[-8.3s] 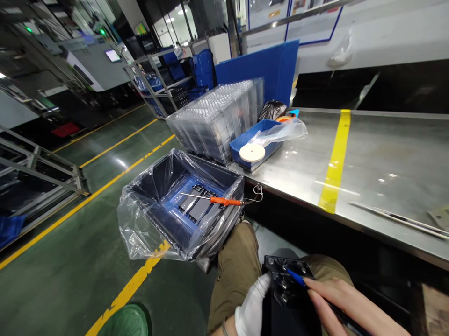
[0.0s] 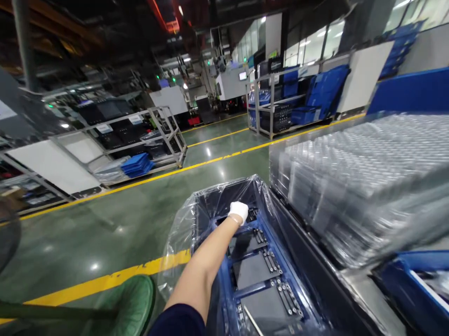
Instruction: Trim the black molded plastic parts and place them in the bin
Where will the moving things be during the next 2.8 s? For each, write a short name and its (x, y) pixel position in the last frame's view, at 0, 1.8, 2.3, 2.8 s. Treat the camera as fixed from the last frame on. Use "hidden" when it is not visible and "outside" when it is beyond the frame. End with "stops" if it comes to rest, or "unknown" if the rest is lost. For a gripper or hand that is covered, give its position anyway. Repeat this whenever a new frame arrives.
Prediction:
orange-handled metal tool: (254, 324) hidden outside outside

